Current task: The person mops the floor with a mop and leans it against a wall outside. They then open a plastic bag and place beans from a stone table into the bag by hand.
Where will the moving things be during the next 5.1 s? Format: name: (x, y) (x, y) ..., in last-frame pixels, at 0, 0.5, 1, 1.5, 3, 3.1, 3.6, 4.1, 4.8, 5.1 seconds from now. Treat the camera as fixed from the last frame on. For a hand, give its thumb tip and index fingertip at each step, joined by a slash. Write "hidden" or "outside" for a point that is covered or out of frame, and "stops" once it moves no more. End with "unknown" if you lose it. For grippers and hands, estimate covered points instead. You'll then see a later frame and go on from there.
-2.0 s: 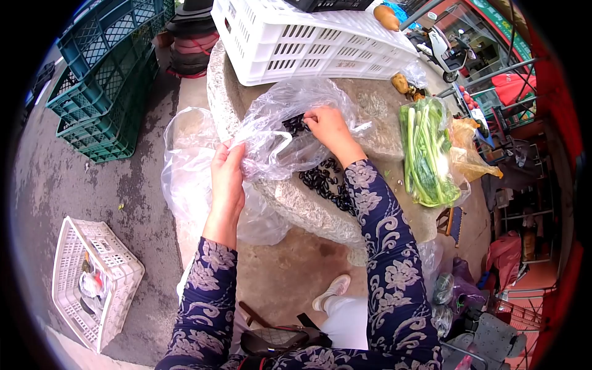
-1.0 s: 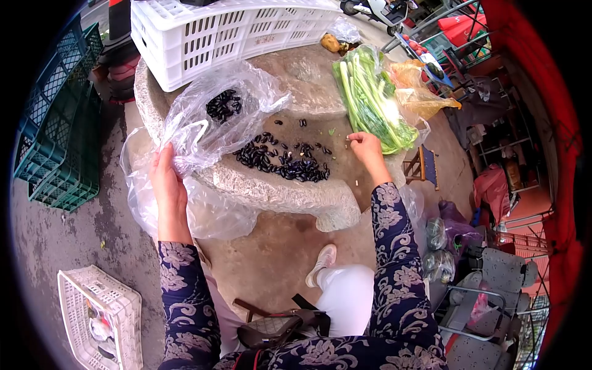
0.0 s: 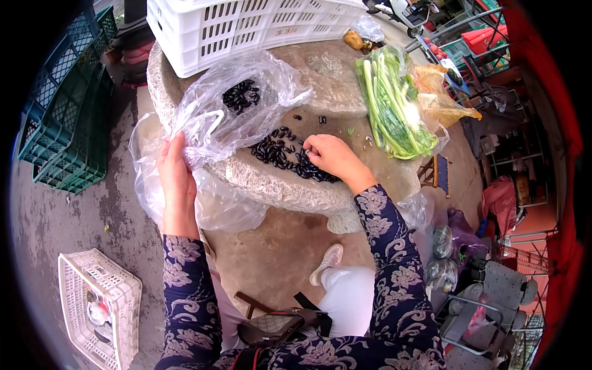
clear plastic bag: (236, 105) (239, 104) (238, 105) (236, 106) (221, 108) (219, 108) (220, 108) (232, 107) stops
handful of black beans: (307, 168) (307, 168) (307, 168) (315, 165) (253, 97) (240, 97) stops
right hand: (312, 153)/(313, 149) (377, 139)/(378, 133) (329, 149)/(331, 141) (327, 169)/(343, 158) (245, 80)/(247, 86) (234, 81)/(235, 84) (234, 80)/(238, 82) (312, 153)/(313, 149) (326, 146)/(330, 144) (334, 153)/(336, 151)

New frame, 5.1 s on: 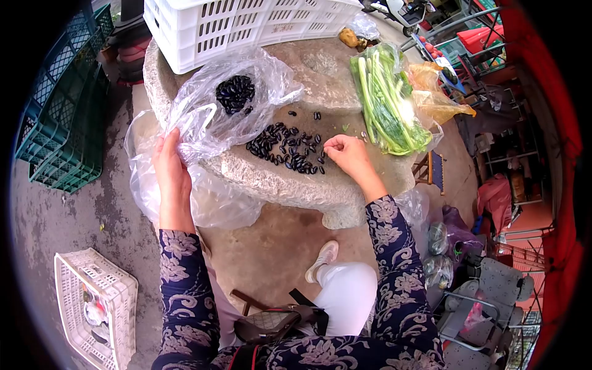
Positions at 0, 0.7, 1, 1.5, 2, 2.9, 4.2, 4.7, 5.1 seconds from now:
right hand: (329, 148)/(331, 146) (322, 151)/(324, 150) (367, 141)/(369, 136) (325, 171)/(327, 158) (282, 162)/(280, 146) (243, 80)/(243, 80) (347, 144)/(348, 143) (315, 115)/(322, 114) (272, 98)/(272, 92)

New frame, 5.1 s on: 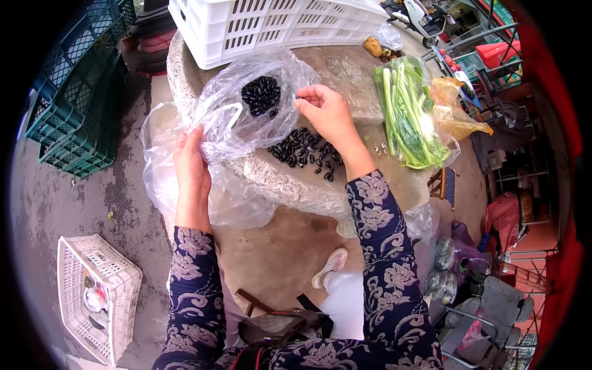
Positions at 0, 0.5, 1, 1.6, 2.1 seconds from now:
right hand: (301, 103)/(300, 97) (301, 127)/(307, 125) (270, 148)/(267, 129) (303, 167)/(307, 163) (307, 134)/(312, 141)

